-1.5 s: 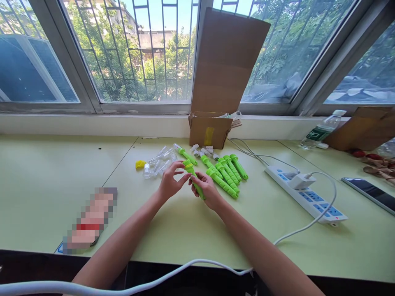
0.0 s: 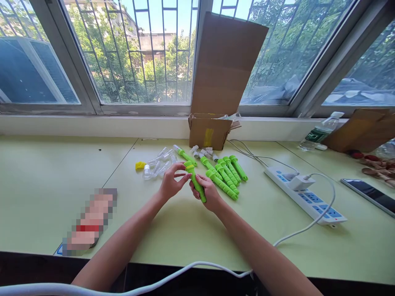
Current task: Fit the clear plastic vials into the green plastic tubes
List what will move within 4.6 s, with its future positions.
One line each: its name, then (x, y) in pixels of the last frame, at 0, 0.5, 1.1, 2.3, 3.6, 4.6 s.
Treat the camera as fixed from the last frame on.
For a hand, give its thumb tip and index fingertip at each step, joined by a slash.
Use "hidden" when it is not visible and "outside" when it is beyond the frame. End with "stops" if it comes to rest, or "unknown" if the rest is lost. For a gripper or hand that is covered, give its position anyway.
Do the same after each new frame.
green plastic tube: (196, 182) (196, 181) (197, 183) (191, 180) (196, 175) (201, 164)
left hand: (191, 176)/(187, 169) (190, 177)/(187, 169) (191, 178)/(188, 171) (190, 175)/(190, 173) (176, 166)/(177, 168) (185, 177)/(184, 178)
right hand: (195, 176)/(192, 181) (193, 177)/(191, 181) (196, 176)/(193, 181) (189, 180)/(187, 178) (192, 176)/(194, 174) (196, 162)/(197, 165)

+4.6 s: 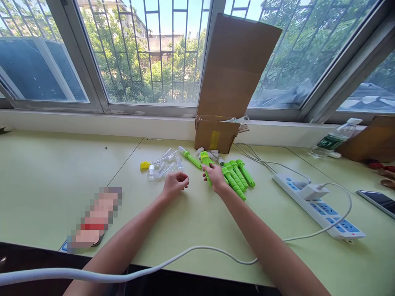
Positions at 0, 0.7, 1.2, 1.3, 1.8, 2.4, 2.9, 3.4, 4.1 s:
green plastic tube: (207, 167) (201, 155) (199, 157) (203, 154) (199, 154) (198, 152) (205, 167) (199, 179) (200, 179)
small white insert with red dot: hidden hidden hidden hidden hidden hidden hidden (190, 177) (180, 171)
left hand: (190, 180)/(189, 181) (190, 180)/(190, 181) (192, 182)/(190, 184) (194, 182)/(187, 186) (195, 183)/(182, 188) (195, 182)/(179, 186) (193, 177)/(190, 181) (195, 180)/(193, 182) (185, 170)/(181, 167)
right hand: (202, 165)/(203, 168) (194, 156)/(197, 156) (197, 160)/(198, 160) (200, 157)/(203, 157) (198, 158)/(200, 156) (197, 156)/(201, 154) (198, 173)/(203, 172) (193, 183)/(195, 184) (198, 184)/(197, 179)

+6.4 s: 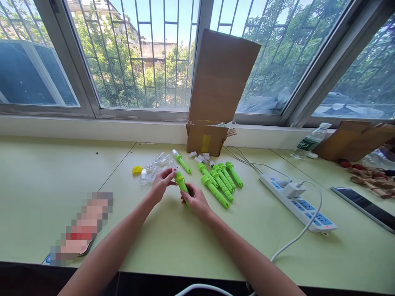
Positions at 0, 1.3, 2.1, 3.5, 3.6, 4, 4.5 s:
green plastic tube: (183, 187) (190, 185) (191, 183) (189, 184) (189, 184) (189, 183) (188, 181)
small white insert with red dot: (175, 171) (187, 161) (189, 160) (185, 165) (185, 165) (184, 163) (177, 167)
clear plastic vial: hidden hidden (160, 169) (181, 161) (183, 160) (182, 160) (175, 166)
left hand: (177, 173)/(177, 172) (170, 175)/(170, 168) (166, 178)/(168, 171) unknown
right hand: (180, 192)/(179, 187) (186, 186)/(188, 181) (188, 185)/(190, 180) (186, 186)/(187, 180) (186, 186)/(187, 180) (187, 186)/(187, 180) (187, 189)/(190, 177)

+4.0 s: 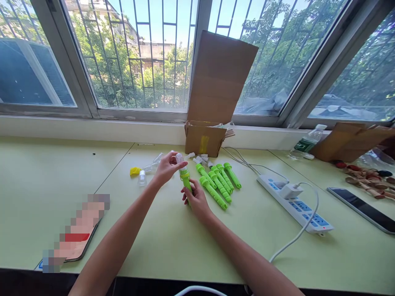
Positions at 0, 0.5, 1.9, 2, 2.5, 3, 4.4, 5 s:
small white insert with red dot: (181, 164) (175, 169) (170, 172) stops
clear plastic vial: (180, 161) (173, 167) (167, 169) stops
left hand: (187, 163)/(183, 157) (176, 161)/(174, 161) (169, 166)/(165, 170) (169, 165)/(166, 170) (168, 165)/(165, 170) stops
right hand: (185, 188)/(185, 181) (185, 190)/(188, 179) (195, 182)/(198, 175) (196, 180)/(197, 176) (195, 182)/(198, 175) (194, 183)/(195, 176) (174, 215)/(175, 193) (175, 208)/(168, 199)

